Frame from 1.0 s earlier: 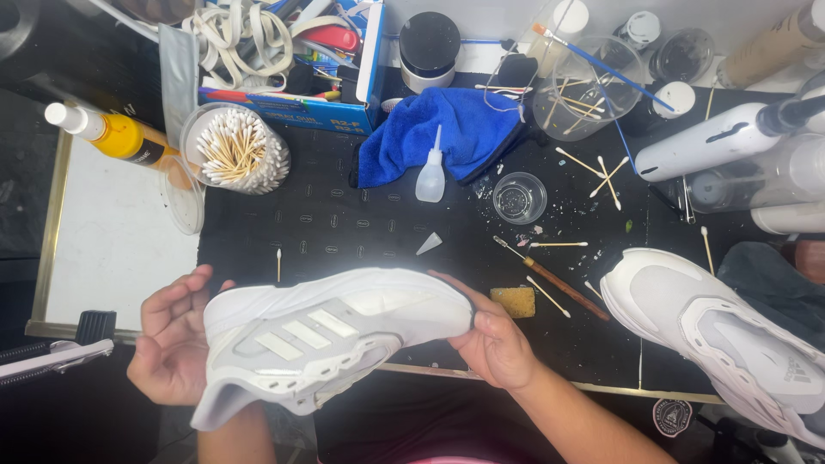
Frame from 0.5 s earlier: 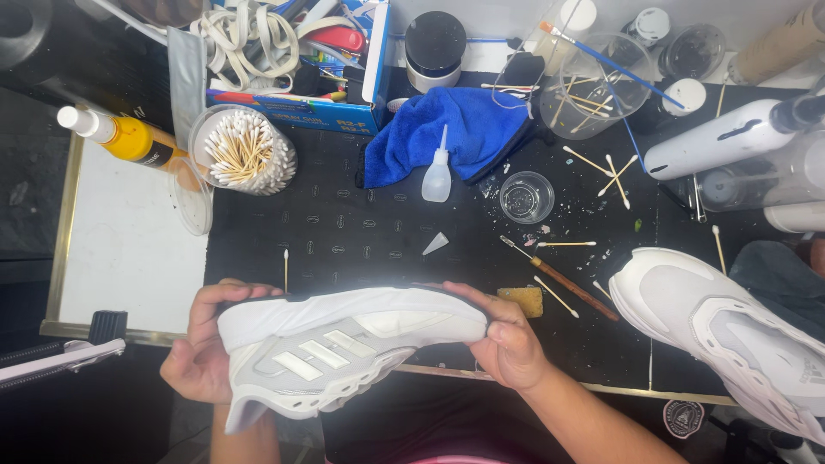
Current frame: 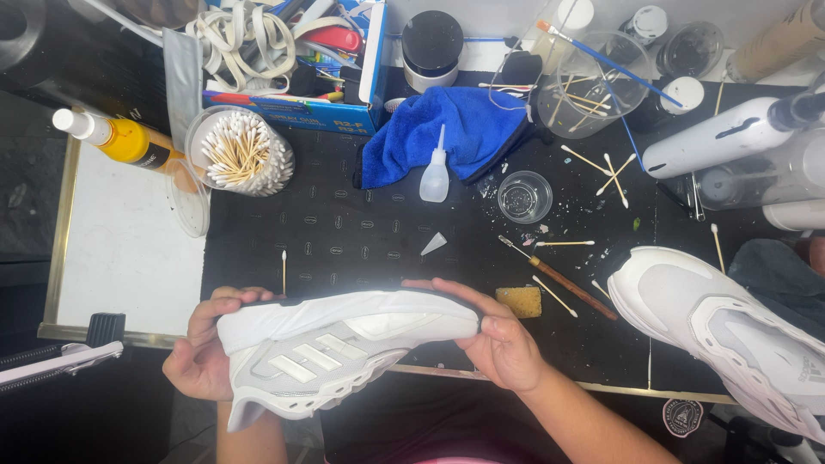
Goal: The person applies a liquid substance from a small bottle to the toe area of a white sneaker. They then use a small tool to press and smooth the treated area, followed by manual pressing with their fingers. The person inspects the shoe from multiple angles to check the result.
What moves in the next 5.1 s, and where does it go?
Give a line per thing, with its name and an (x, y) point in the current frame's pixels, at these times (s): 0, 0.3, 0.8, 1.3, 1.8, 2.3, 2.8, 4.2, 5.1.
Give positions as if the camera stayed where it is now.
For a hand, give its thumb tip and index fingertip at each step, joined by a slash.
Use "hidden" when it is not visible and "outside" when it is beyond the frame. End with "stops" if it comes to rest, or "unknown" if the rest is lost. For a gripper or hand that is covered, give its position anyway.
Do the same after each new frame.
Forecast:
white sneaker: (342, 344) (342, 342) (331, 339) (321, 338) (320, 329) (335, 333) (331, 342) (317, 318) (316, 319)
left hand: (177, 341)/(239, 313) (176, 337)/(241, 312) (158, 324)/(252, 304) (135, 318)/(254, 297) (141, 326)/(222, 296) (170, 319)/(226, 305) (162, 325)/(215, 310) (123, 341)/(229, 291) (130, 341)/(230, 297)
right hand: (486, 320)/(432, 281) (487, 312)/(435, 276) (488, 303)/(435, 280) (487, 310)/(444, 288) (475, 310)/(437, 283) (480, 301)/(443, 279) (472, 320)/(435, 282) (488, 314)/(471, 277) (479, 320)/(477, 304)

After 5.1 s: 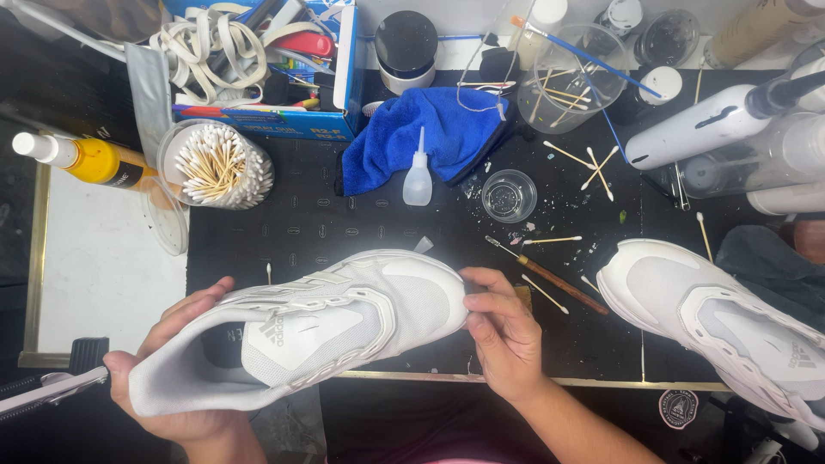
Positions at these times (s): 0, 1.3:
white sneaker: (307, 329) (329, 312)
left hand: (114, 364)/(216, 312) (150, 328)/(224, 278)
right hand: (472, 319)/(469, 304) (470, 333)/(470, 269)

